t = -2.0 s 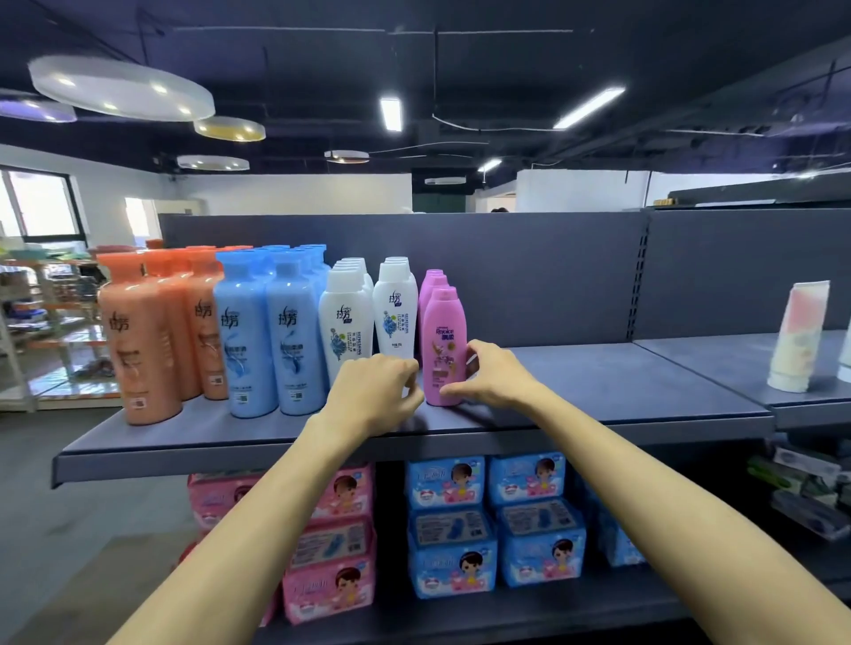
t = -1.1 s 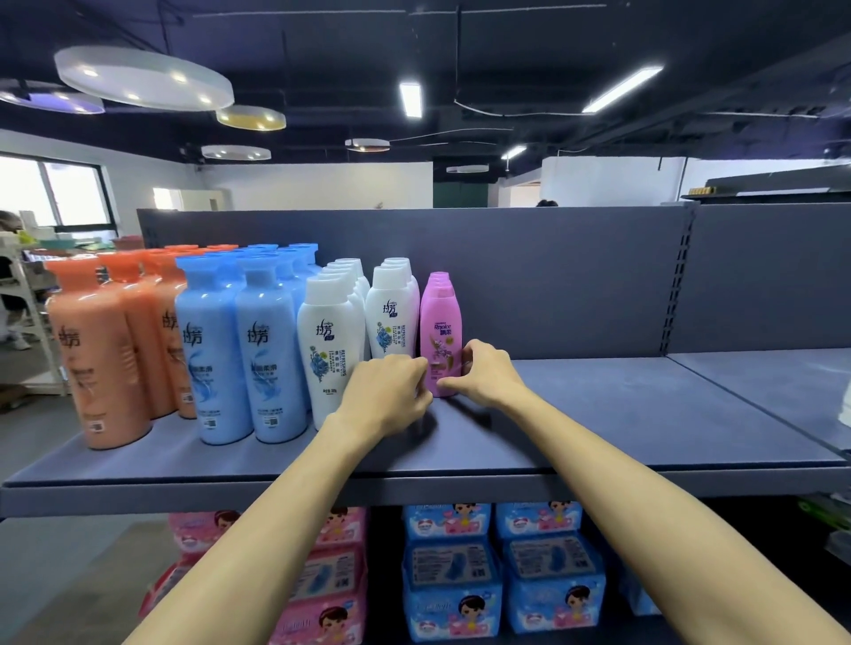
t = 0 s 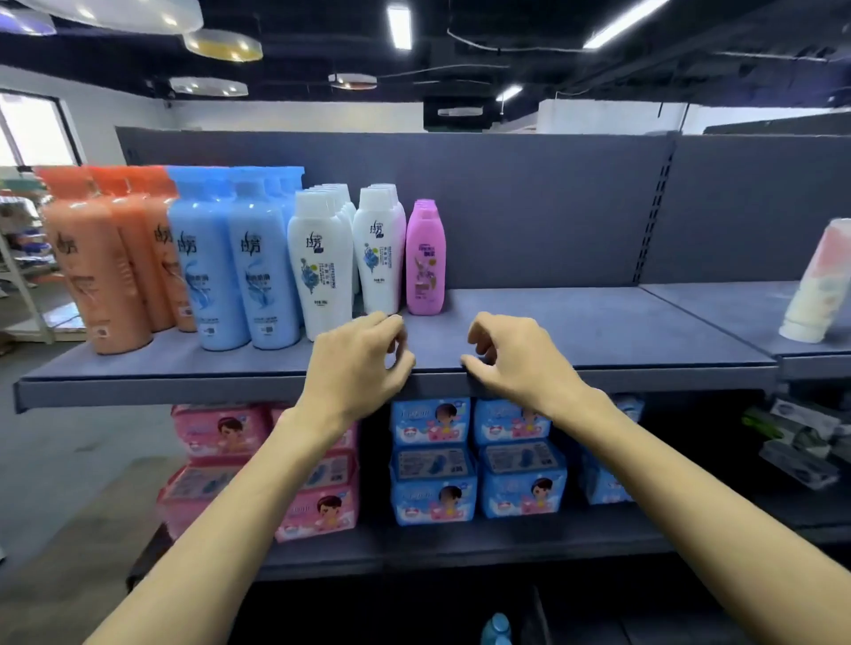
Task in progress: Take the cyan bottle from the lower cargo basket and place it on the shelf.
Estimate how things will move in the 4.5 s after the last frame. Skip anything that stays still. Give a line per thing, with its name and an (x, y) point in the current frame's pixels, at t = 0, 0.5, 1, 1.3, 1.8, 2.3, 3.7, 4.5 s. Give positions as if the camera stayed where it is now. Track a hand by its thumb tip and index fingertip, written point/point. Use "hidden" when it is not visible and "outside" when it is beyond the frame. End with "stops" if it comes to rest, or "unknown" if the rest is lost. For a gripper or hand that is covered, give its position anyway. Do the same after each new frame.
cyan shampoo bottle: hidden outside outside outside outside outside (483, 437) (485, 287)
left hand: (402, 349)/(396, 348) (443, 481)/(430, 473) (456, 572)/(447, 559) (462, 610)/(454, 607) outside outside (463, 474)/(451, 464) (443, 334)/(429, 331)
right hand: (466, 359)/(477, 346) (489, 464)/(494, 450) (492, 581)/(493, 548) (497, 623)/(496, 588) outside outside (477, 455)/(499, 429) (482, 294)/(491, 272)

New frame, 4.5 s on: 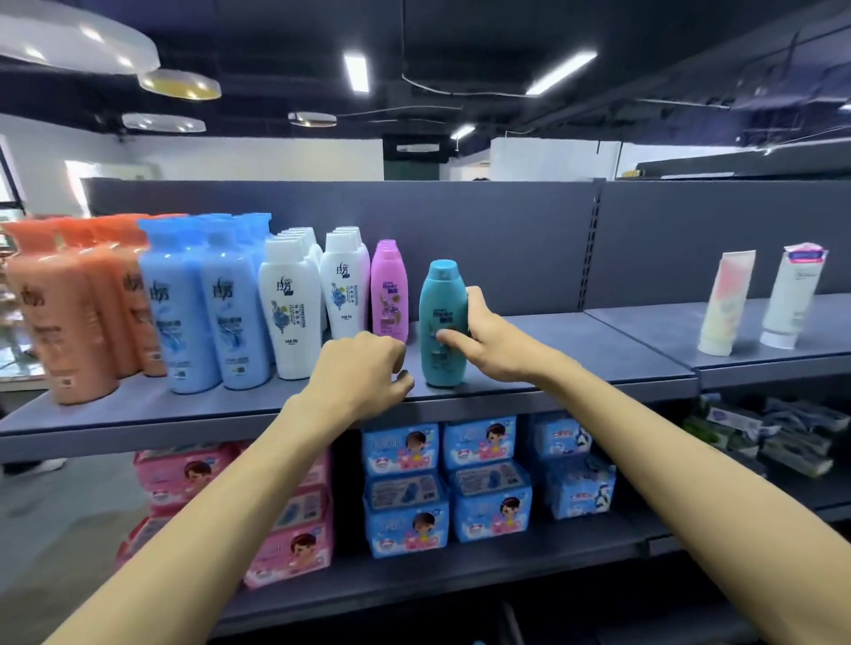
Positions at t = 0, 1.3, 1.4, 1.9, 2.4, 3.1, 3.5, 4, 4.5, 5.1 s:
cyan shampoo bottle: (443, 324) (441, 305) (438, 301) (425, 286) (421, 280) stops
left hand: (408, 368)/(395, 366) (415, 339)/(404, 340) (414, 333)/(403, 334) (414, 323)/(406, 322) (416, 321)/(408, 320) (411, 341)/(403, 333) (421, 348)/(407, 343) (434, 484)/(418, 491) (428, 632)/(417, 633) outside
right hand: (441, 330)/(448, 310) (439, 351)/(452, 321) (435, 346)/(448, 318) (422, 328)/(437, 303) (418, 319)/(444, 296) (437, 317)/(450, 304) (445, 355)/(454, 335) (460, 502)/(467, 480) outside/(481, 621) outside

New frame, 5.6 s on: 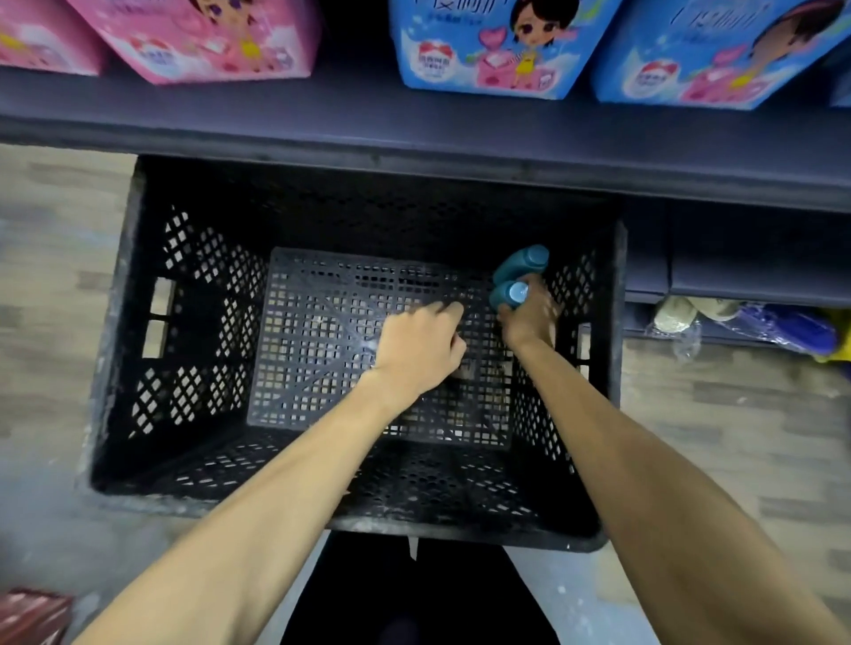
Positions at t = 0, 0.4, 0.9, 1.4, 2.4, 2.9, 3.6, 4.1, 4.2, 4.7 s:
cyan shampoo bottle: (508, 297) (507, 290) (511, 300) (630, 215) hidden hidden hidden hidden hidden hidden
left hand: (458, 323)/(454, 306) (462, 317)/(455, 301) (459, 292)/(450, 277) (490, 211)/(488, 163) unknown
right hand: (511, 305)/(519, 287) (496, 304)/(509, 284) (490, 305)/(515, 281) (543, 229)/(611, 155) unknown

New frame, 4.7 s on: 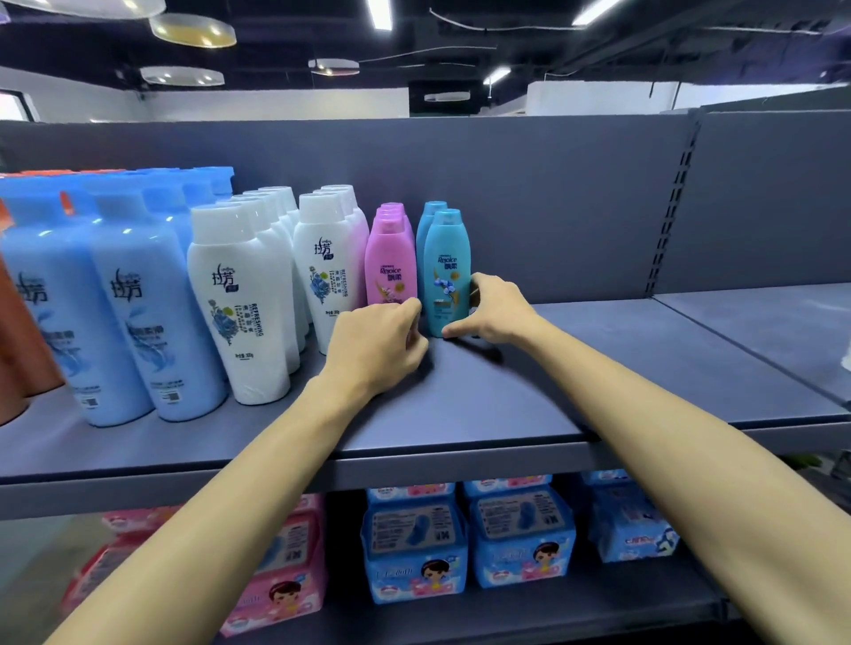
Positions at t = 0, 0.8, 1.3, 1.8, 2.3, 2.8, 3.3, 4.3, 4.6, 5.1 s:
cyan shampoo bottle: (447, 274) (439, 266) (428, 258) stops
left hand: (417, 332)/(404, 329) (412, 331)/(399, 327) (411, 336)/(391, 336) (454, 505)/(437, 493) outside/(437, 642) outside outside outside outside (405, 539)/(401, 509)
right hand: (443, 336)/(459, 297) (432, 325)/(461, 298) (463, 353)/(469, 330) (492, 499)/(506, 470) outside/(510, 609) outside outside outside outside/(482, 640) (455, 560)/(491, 516)

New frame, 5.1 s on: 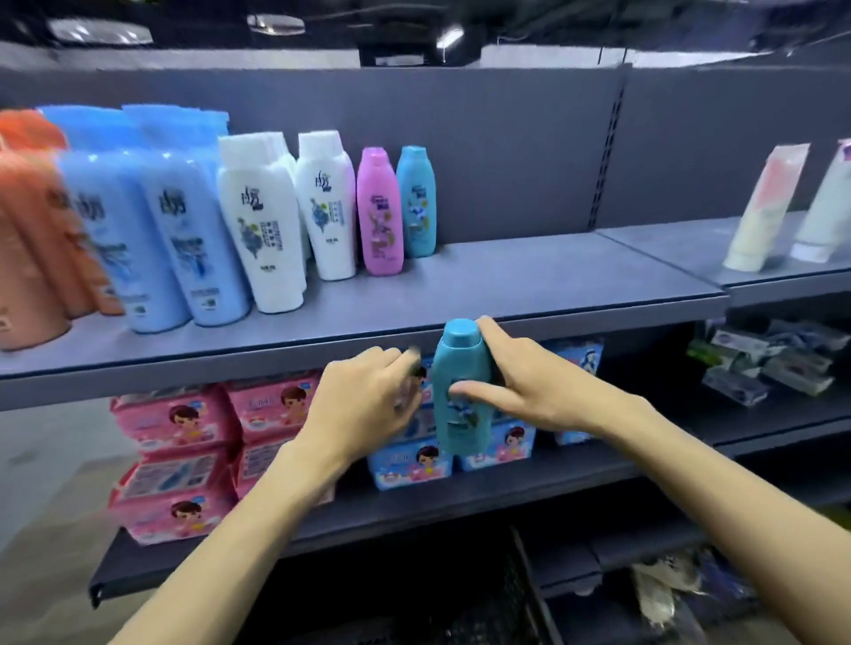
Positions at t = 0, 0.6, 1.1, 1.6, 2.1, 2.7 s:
cyan shampoo bottle: (461, 387) (460, 238) (450, 224) (446, 228) (436, 212) (423, 202)
left hand: (413, 388)/(407, 374) (399, 265)/(393, 263) (399, 255)/(392, 252) (395, 275)/(386, 269) (396, 262)/(387, 259) (396, 259)/(386, 255)
right hand: (451, 389)/(475, 360) (447, 235)/(459, 202) (434, 218)/(448, 193) (439, 282)/(446, 234) (433, 276)/(448, 237) (421, 259)/(443, 231)

